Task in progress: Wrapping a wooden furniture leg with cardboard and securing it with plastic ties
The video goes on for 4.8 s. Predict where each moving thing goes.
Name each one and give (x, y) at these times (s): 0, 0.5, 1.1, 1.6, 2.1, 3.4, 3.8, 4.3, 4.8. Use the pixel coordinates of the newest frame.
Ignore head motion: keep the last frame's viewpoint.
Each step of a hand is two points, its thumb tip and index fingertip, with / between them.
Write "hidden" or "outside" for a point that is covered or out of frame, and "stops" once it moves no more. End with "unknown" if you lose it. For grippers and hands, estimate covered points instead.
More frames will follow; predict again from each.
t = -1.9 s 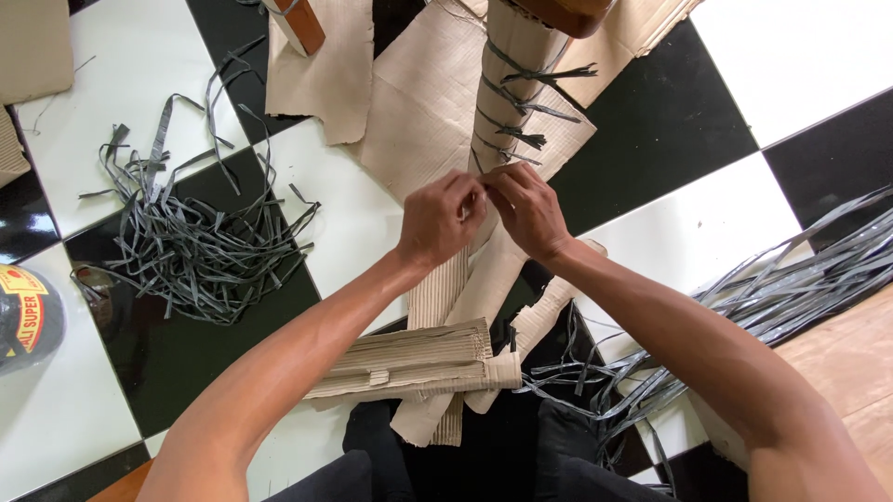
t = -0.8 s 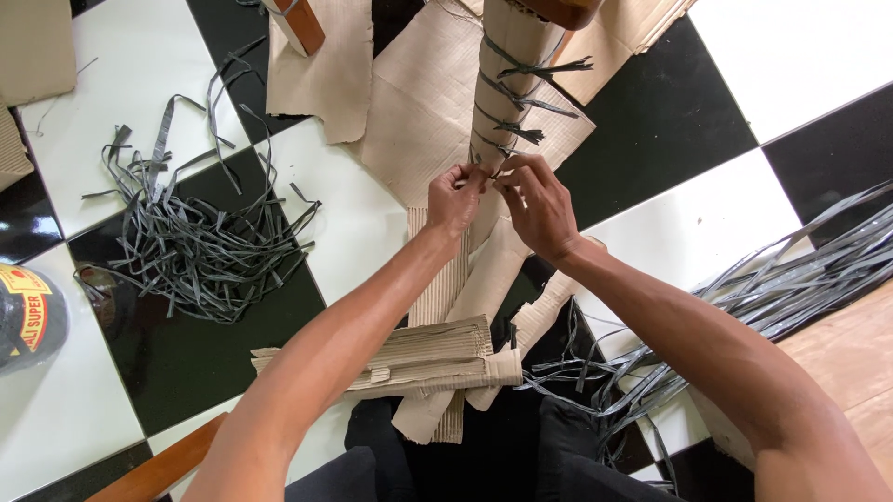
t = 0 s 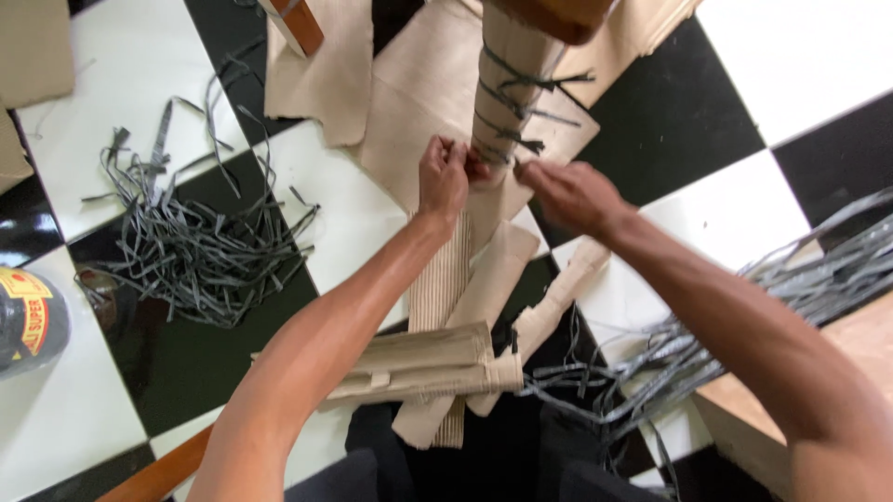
left hand: (458, 143)/(463, 150) (454, 143)/(459, 150) (458, 143)/(463, 150) (475, 160)/(471, 162) (496, 168)/(493, 169) (497, 168)/(489, 171) (488, 164)/(482, 162) (493, 166)/(488, 168) (490, 160)/(480, 155)
right hand: (531, 177)/(529, 177) (532, 198)/(542, 195) (508, 163)/(512, 173) (511, 165)/(501, 171) (506, 176)/(499, 178) (504, 168)/(498, 176) (504, 163)/(498, 177) (506, 161)/(503, 181) (518, 162)/(506, 173)

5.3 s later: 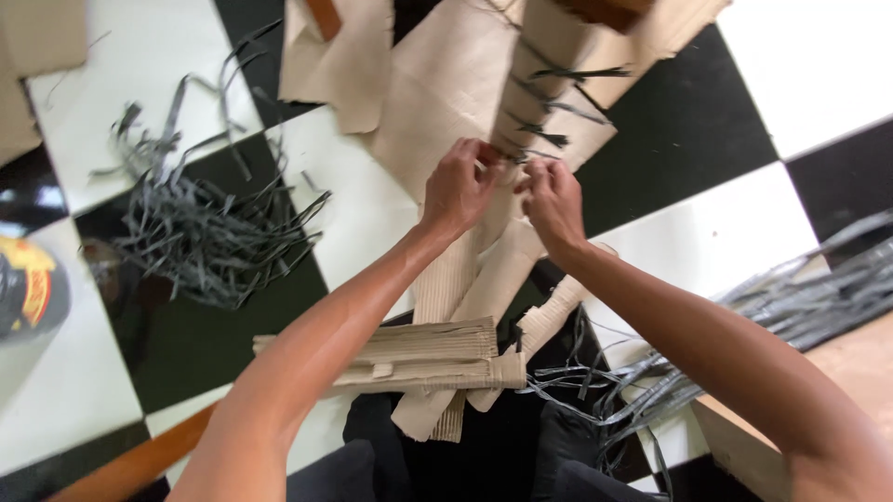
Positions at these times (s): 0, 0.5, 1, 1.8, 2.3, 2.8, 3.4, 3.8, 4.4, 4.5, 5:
gray plastic tie: hidden hidden (233, 128) (494, 256) (549, 151) (511, 147) (500, 188) (483, 182) stops
left hand: (499, 165)/(496, 160) (291, 190)/(280, 183) (252, 155)/(250, 156) (482, 252)/(477, 232) (450, 155)/(466, 127) (451, 143)/(461, 146) (447, 189)/(457, 188) (456, 201)/(466, 200) (477, 194)/(473, 194) (480, 181)/(473, 183) (475, 186)/(469, 183)
right hand: (534, 160)/(525, 170) (458, 239)/(462, 250) (453, 233)/(461, 240) (496, 198)/(484, 206) (550, 148)/(546, 141) (531, 150)/(518, 143) (508, 191)/(501, 189) (488, 183)/(491, 180) (486, 184)/(479, 177) (488, 184)/(485, 179) (488, 182)/(491, 186)

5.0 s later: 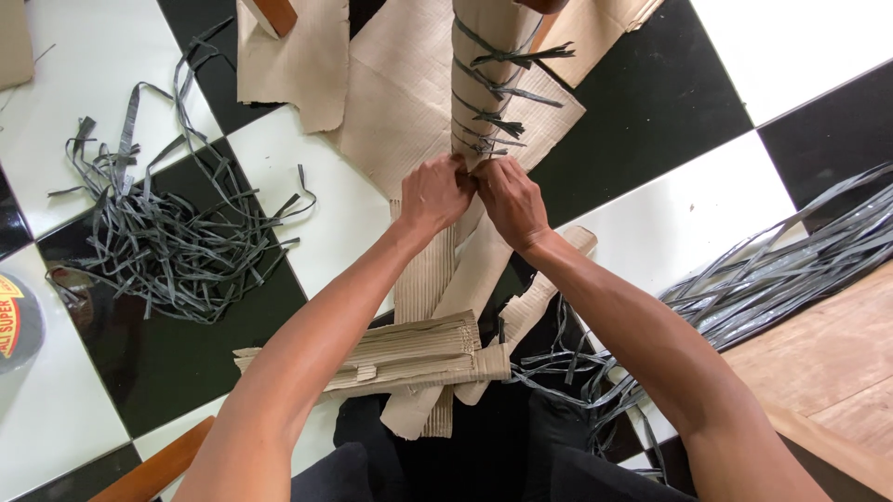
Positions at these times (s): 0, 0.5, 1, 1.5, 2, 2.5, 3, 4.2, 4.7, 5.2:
left hand: (464, 178)/(459, 176) (474, 167)/(470, 172) (441, 153)/(450, 157) (435, 161)/(444, 163) (443, 152)/(452, 161) (475, 168)/(473, 175) (475, 172)/(477, 174) (472, 173)/(476, 176) (472, 170)/(473, 174) (472, 172)/(472, 168)
right hand: (477, 174)/(480, 177) (478, 171)/(484, 181) (506, 158)/(508, 169) (493, 168)/(493, 158) (496, 170)/(494, 178) (493, 167)/(486, 173) (472, 189)/(470, 193) (486, 161)/(488, 168) (474, 172)/(478, 166) (480, 160)/(477, 164)

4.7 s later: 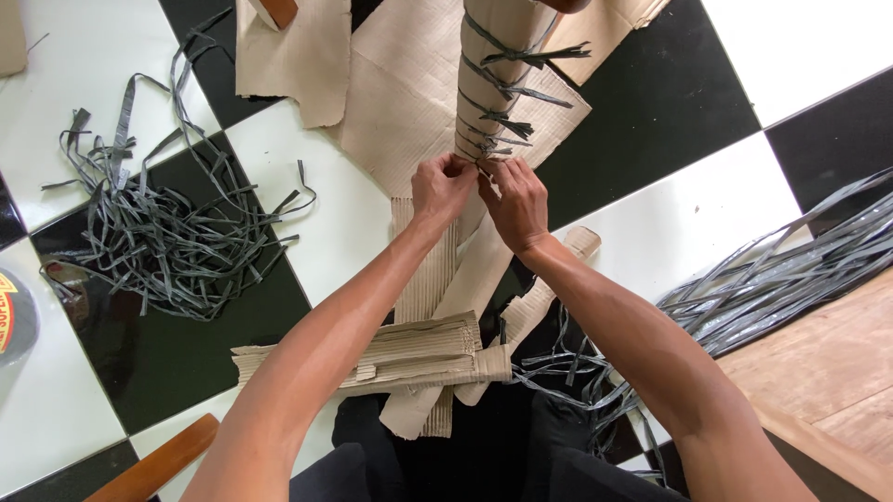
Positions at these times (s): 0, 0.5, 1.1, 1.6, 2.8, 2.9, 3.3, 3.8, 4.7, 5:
gray plastic tie: hidden hidden hidden hidden (419, 175) (455, 169) (607, 189) (519, 179) (593, 127) (571, 167)
left hand: (473, 171)/(474, 174) (473, 172)/(473, 168) (473, 168)/(470, 164) (427, 180)/(424, 173) (434, 177)/(442, 168) (467, 188)/(474, 175) (438, 176)/(440, 158) (453, 163)/(475, 150) (336, 195)/(335, 184) (260, 225)/(257, 214)
right hand: (475, 172)/(478, 166) (481, 160)/(478, 164) (502, 165)/(494, 171) (491, 201)/(499, 201) (450, 237)/(453, 197) (450, 210)/(442, 193) (601, 155)/(592, 160) (506, 163)/(508, 166) (595, 136)/(595, 140) (570, 180)/(571, 181)

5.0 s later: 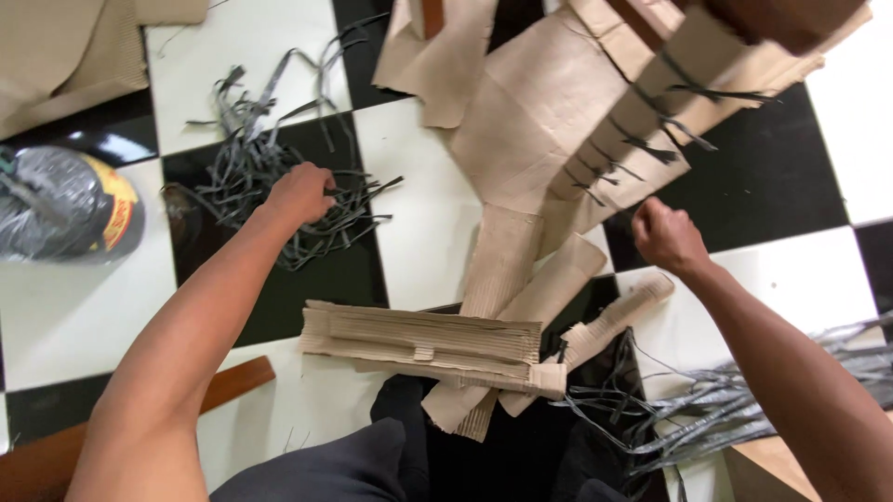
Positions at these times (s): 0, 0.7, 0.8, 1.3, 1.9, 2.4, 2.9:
gray plastic tie: (645, 212) (494, 223) (496, 228) (519, 233) (544, 294) (544, 294) hidden
tangled pile of gray plastic ties: (279, 188) (279, 188) (279, 188) (303, 194) (325, 196) stops
narrow curled cardboard strip: (593, 336) (593, 336) (593, 336) (593, 336) (593, 336) (609, 341) (778, 198)
left hand: (331, 198)/(329, 188) (331, 265)/(352, 191) (326, 259)/(348, 194) (332, 227)/(322, 202) (402, 226)/(390, 170) (512, 213)/(523, 149) (439, 168)/(447, 129)
right hand: (635, 224)/(635, 226) (512, 243)/(509, 237) (502, 249)/(503, 242) (517, 250)/(517, 243) (587, 340)/(571, 310) (579, 358)/(578, 342) (750, 191)/(737, 187)

